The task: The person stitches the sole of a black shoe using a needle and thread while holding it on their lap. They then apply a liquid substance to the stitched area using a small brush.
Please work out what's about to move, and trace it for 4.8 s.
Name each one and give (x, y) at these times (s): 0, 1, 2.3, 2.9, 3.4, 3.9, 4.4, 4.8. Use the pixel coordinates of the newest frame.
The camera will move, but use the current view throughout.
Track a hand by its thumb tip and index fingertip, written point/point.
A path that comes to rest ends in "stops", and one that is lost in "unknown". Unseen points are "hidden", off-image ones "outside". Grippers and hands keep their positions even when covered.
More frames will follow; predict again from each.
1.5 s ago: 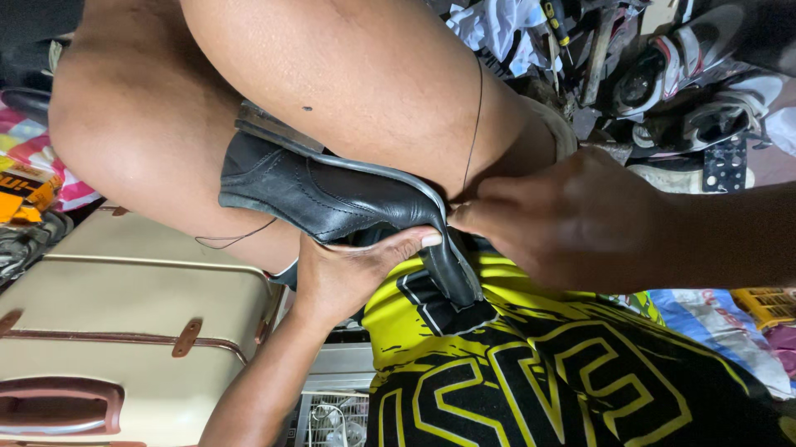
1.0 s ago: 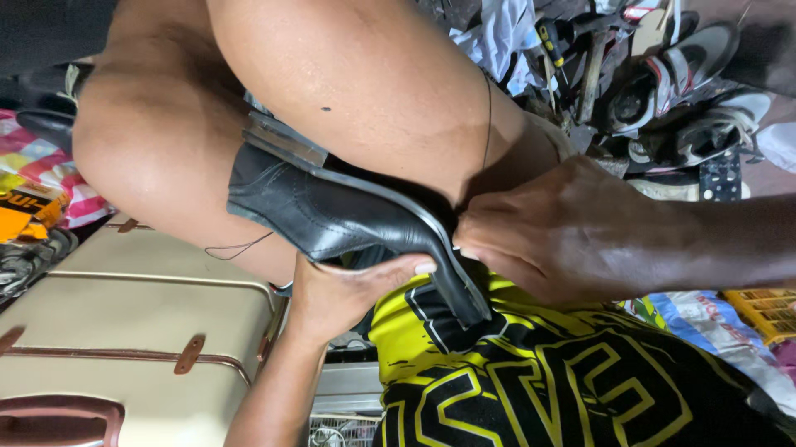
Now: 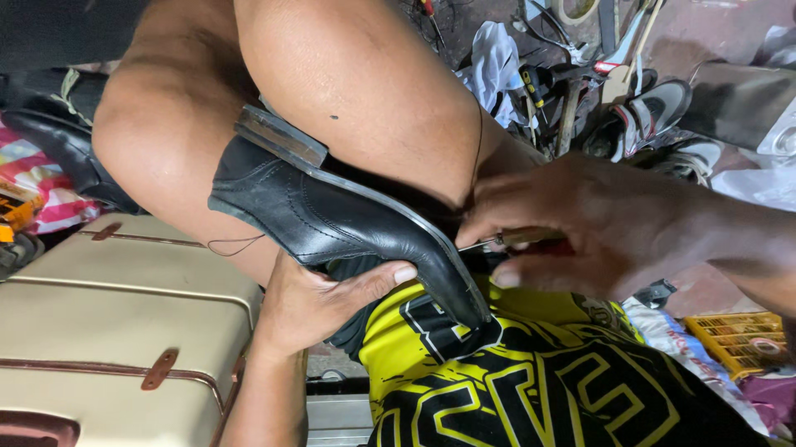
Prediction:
black leather shoe: (348, 221) (349, 221) (380, 210) (388, 202) (374, 208) (357, 228) (350, 237) (353, 236)
stitching awl with brass-colored handle: (512, 237) (476, 214) (538, 193) (549, 188) (537, 201) (505, 220) (477, 238) (456, 251)
black stitching thread: (479, 147) (479, 147) (254, 245) (267, 230) (502, 149) (468, 155) (452, 162) (462, 163)
left hand: (406, 270)/(396, 243) (416, 278)/(406, 247) (303, 276)/(290, 266) (328, 265)/(303, 246) (215, 323)/(233, 323) (349, 245)/(351, 214) (365, 257)/(365, 235) (365, 257)/(366, 233)
right hand: (497, 269)/(472, 248) (462, 246)/(457, 236) (518, 219)/(498, 215) (530, 217)/(505, 210) (519, 225)/(488, 218) (497, 237)/(471, 233) (489, 265)/(455, 247) (496, 255)/(469, 240)

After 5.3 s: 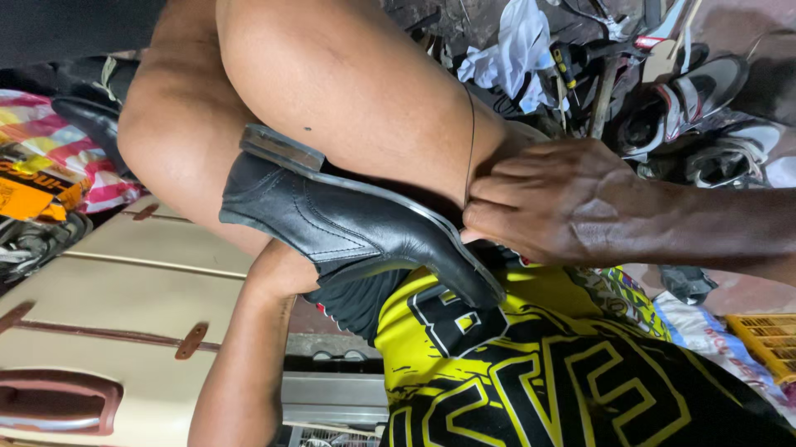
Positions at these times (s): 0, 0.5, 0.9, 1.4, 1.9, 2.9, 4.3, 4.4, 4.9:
black leather shoe: (361, 221) (360, 221) (361, 222) (364, 227) (340, 219) (354, 217) (366, 215) (356, 212) (357, 214)
stitching awl with brass-colored handle: (471, 229) (483, 216) (493, 205) (517, 211) (498, 247) hidden (509, 233) (505, 227) (499, 230)
black stitching thread: (471, 143) (474, 147) (461, 152) (466, 161) (473, 136) (457, 251) (517, 156) (517, 149) (508, 154)
left hand: (363, 253)/(364, 218) (358, 241)/(360, 209) (357, 249)/(358, 213) (294, 279)/(287, 272) (475, 238)/(474, 228) (512, 288)/(478, 173) (337, 242)/(327, 246) (293, 248)/(265, 282) (250, 268)/(237, 260)
right hand: (488, 231)/(470, 213) (480, 242)/(495, 207) (496, 237)/(525, 183) (523, 225)/(564, 186) (519, 286)/(501, 230) (502, 204)/(502, 195) (462, 284)/(452, 211) (462, 279)/(456, 212) (465, 277)/(452, 210)

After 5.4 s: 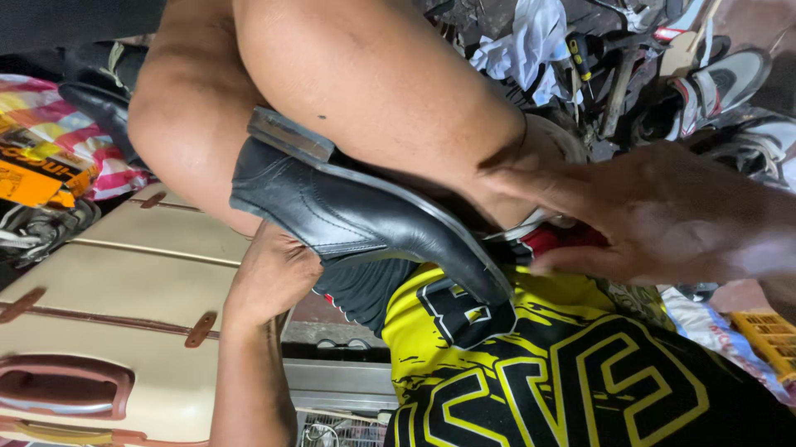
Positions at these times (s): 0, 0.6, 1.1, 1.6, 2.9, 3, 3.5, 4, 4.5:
black leather shoe: (367, 214) (363, 211) (369, 218) (365, 215) (320, 247) (315, 229) (317, 228) (321, 230) (331, 238)
stitching awl with brass-colored handle: (540, 191) (572, 157) (471, 152) (484, 139) (557, 126) (563, 125) (463, 189) (480, 172) (587, 67)
black stitching thread: (506, 172) (494, 191) (485, 92) (476, 77) (450, 197) stops
left hand: (331, 232)/(343, 211) (316, 245)/(333, 211) (333, 256)/(349, 228) (317, 256)/(338, 204) (321, 279)/(301, 242) (333, 270)/(309, 234) (350, 257)/(340, 240) (338, 261)/(324, 238) (281, 274)/(258, 230)
right hand: (529, 273)/(490, 169) (547, 172)/(551, 192) (432, 168)/(467, 193) (456, 155)/(479, 189) (587, 55)/(569, 71) (529, 158)/(515, 151) (407, 243)/(407, 225) (415, 232)/(395, 226) (545, 185)/(518, 170)

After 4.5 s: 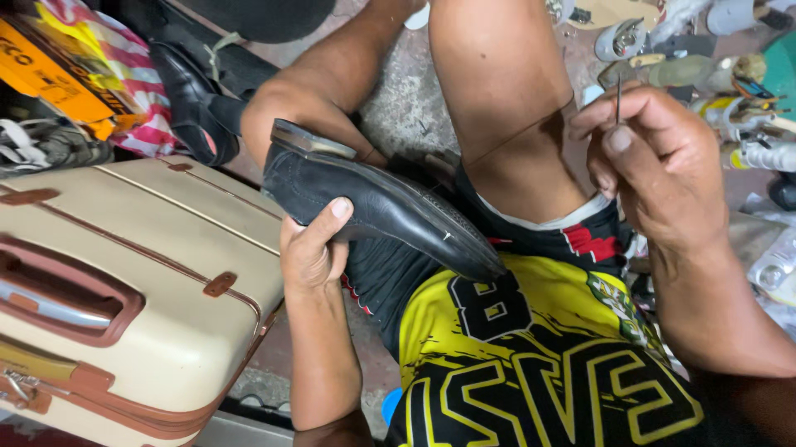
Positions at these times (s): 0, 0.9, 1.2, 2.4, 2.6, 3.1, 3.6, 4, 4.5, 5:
black leather shoe: (379, 205) (383, 211) (389, 208) (394, 200) (395, 207) (365, 199) (364, 220) stops
stitching awl with brass-colored handle: (618, 109) (557, 264) (518, 250) (573, 213) (744, 76) (561, 84) (527, 78) stops
flat wooden applicator stick: hidden hidden hidden hidden hidden hidden hidden hidden (566, 68) (528, 89)
left hand: (344, 206)/(331, 169) (348, 212)/(339, 169) (369, 213)/(355, 179) (378, 206)/(356, 164) (365, 221)/(343, 164) (334, 210)/(324, 170) (333, 207)/(318, 173) (337, 210)/(321, 172) (335, 211)/(321, 179) (337, 207)/(330, 181)
right hand: (617, 129)/(589, 132) (523, 243)/(509, 229) (468, 246)/(471, 227) (514, 253)/(506, 219) (710, 115)/(675, 124) (543, 79)/(539, 79) (567, 181)/(578, 186) (567, 162)/(581, 167) (602, 51)/(586, 66) (561, 68)/(550, 73)

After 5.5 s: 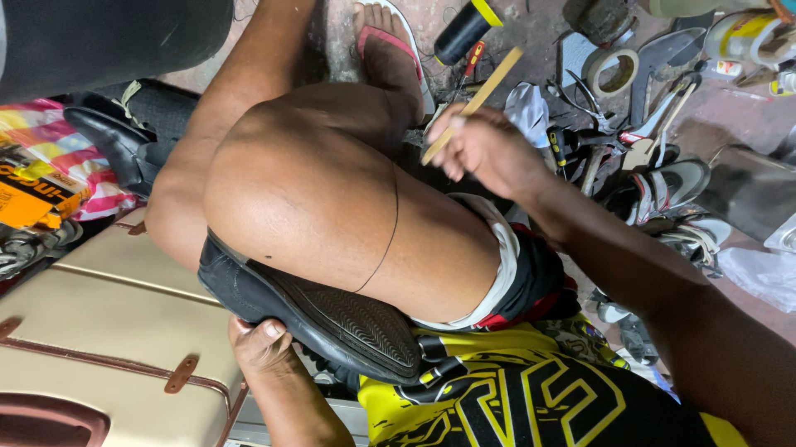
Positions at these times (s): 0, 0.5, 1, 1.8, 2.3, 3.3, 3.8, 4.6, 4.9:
black leather shoe: (308, 315) (326, 303) (328, 300) (348, 295) (340, 291) (337, 291) (336, 284) stops
flat wooden applicator stick: (473, 106) (475, 178) (481, 346) (247, 154) (175, 75) (160, 126) (118, 109) (120, 106) (131, 107)
left hand: (275, 323)/(266, 279) (296, 317)/(284, 275) (297, 331)/(274, 270) (335, 311)/(327, 264) (326, 313)/(317, 261) (314, 313)/(303, 256) (308, 310)/(296, 249) (302, 302)/(299, 251) (301, 305)/(298, 253)
right hand: (450, 120)/(436, 135) outside/(725, 10) (347, 367)/(320, 356) (229, 144)/(192, 127) (245, 134)/(272, 108) (241, 181)/(213, 169) (192, 178)/(210, 153) (183, 190)/(200, 154) (190, 186)/(203, 148)

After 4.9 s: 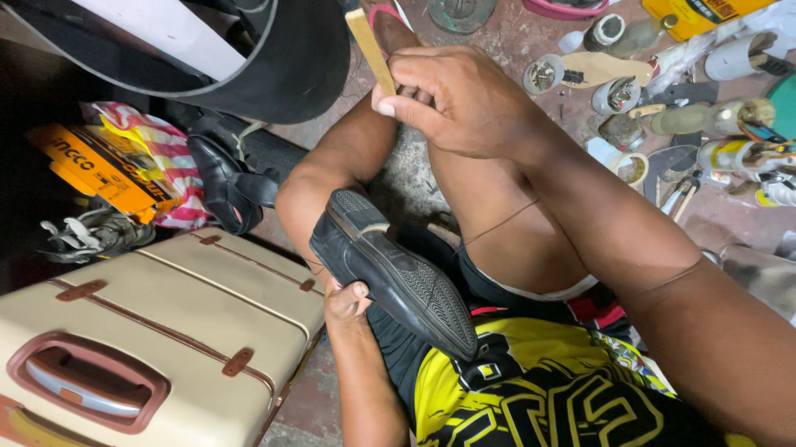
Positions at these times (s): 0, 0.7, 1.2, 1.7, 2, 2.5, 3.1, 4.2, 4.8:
flat wooden applicator stick: (372, 55) (449, 45) (606, 112) (547, 144) (554, 153) (645, 119) (660, 129) (594, 167) hidden
left hand: (362, 288)/(365, 247) (346, 289)/(362, 246) (342, 290)/(353, 248) (340, 282)/(346, 237) (330, 287)/(336, 243) (329, 282)/(339, 238) unknown
right hand: (382, 105)/(389, 92) (435, 70)/(420, 59) (582, 130)/(569, 136) (539, 158)/(531, 148) (559, 185)/(548, 179) (628, 132)/(630, 133) (644, 140)/(644, 140) (577, 174)/(572, 174) (581, 77)/(594, 61)

